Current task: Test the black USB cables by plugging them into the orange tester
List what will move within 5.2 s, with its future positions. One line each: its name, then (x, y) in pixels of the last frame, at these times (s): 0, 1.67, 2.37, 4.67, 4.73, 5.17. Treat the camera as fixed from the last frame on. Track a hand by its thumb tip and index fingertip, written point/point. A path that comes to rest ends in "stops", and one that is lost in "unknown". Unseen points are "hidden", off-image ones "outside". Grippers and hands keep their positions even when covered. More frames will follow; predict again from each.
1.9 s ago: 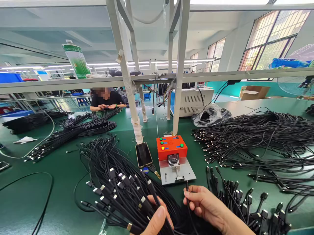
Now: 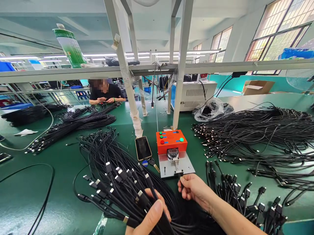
black USB cable: hidden hidden hidden (201, 188) (201, 190) (190, 202)
left hand: (158, 191)/(160, 200) (161, 207)/(160, 206) (165, 197)/(162, 187) unknown
right hand: (179, 177)/(179, 186) (183, 179)/(183, 186) (178, 176)/(179, 184) (203, 163)/(197, 163) (200, 165)/(197, 167) (180, 182)/(183, 188)

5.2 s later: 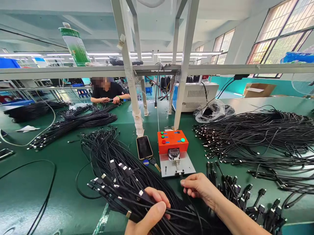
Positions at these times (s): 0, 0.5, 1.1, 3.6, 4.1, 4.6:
black USB cable: hidden hidden hidden (230, 182) (195, 195) (204, 202)
right hand: (181, 182)/(184, 187) (179, 177)/(181, 183) (179, 178)/(181, 182) (222, 157)/(217, 164) (181, 179)/(183, 187) (180, 175)/(181, 184)

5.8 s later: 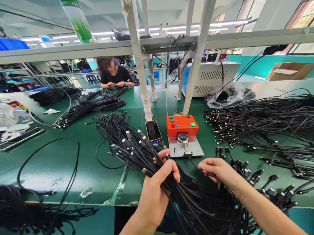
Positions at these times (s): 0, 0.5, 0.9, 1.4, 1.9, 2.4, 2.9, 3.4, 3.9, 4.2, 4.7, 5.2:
bundle of black USB cables: (147, 163) (146, 161) (142, 162) (141, 160) (141, 157) (141, 154) (141, 154) (148, 155) (142, 157) (142, 155) stops
black USB cable: hidden hidden hidden (204, 187) (201, 185) (198, 182) (198, 180) hidden hidden hidden hidden hidden
left hand: (168, 163)/(168, 153) (170, 162)/(168, 149) (164, 165)/(163, 153) (163, 166)/(164, 156) (166, 163)/(166, 153) (166, 161)/(167, 152) (167, 159)/(165, 146) (191, 166)/(182, 152) (178, 173)/(175, 171) (172, 171)/(173, 171) (175, 171)/(171, 168) (165, 166)/(170, 166)

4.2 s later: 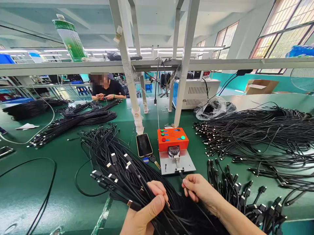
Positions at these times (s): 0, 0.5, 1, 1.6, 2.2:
bundle of black USB cables: (128, 180) (129, 179) (128, 179) (135, 179) (129, 178)
left hand: (159, 197)/(161, 196) (163, 196)/(160, 191) (152, 190)/(158, 189) (172, 184)/(168, 185) (160, 182)/(159, 186)
right hand: (181, 179)/(183, 188) (180, 175)/(181, 185) (180, 175)/(181, 185) (203, 186)/(211, 195) (181, 180)/(183, 189)

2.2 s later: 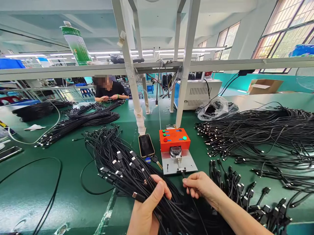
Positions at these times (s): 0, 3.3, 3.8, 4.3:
bundle of black USB cables: (132, 176) (130, 180) (128, 180) (127, 180)
black USB cable: hidden (201, 198) (188, 195) (186, 195)
left hand: (162, 180)/(161, 184) (155, 195)/(161, 191) unknown
right hand: (182, 180)/(185, 188) (191, 178)/(191, 190) (181, 176)/(182, 185) (180, 174)/(181, 183)

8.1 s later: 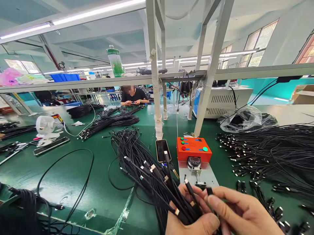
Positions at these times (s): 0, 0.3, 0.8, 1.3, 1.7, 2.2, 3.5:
bundle of black USB cables: (157, 186) (151, 182) (153, 179) (153, 181) (152, 180) stops
black USB cable: (215, 212) (221, 223) (217, 220) (213, 219) (213, 215) (214, 216) (213, 218)
left hand: (216, 216)/(200, 194) (183, 194)/(187, 205) (189, 196)/(186, 198) (192, 203)/(183, 193) (186, 192)/(184, 190) (187, 195)/(186, 193) (186, 195)/(186, 194)
right hand: (209, 190)/(206, 200) (207, 187)/(208, 199) (200, 187)/(201, 196) (198, 185)/(201, 195) (198, 185)/(200, 194) (199, 191)/(201, 200) (198, 188)/(204, 198)

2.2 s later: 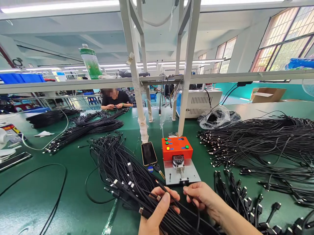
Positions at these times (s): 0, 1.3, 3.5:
left hand: (169, 194)/(169, 193) (168, 194)/(169, 194) (156, 209)/(160, 208)

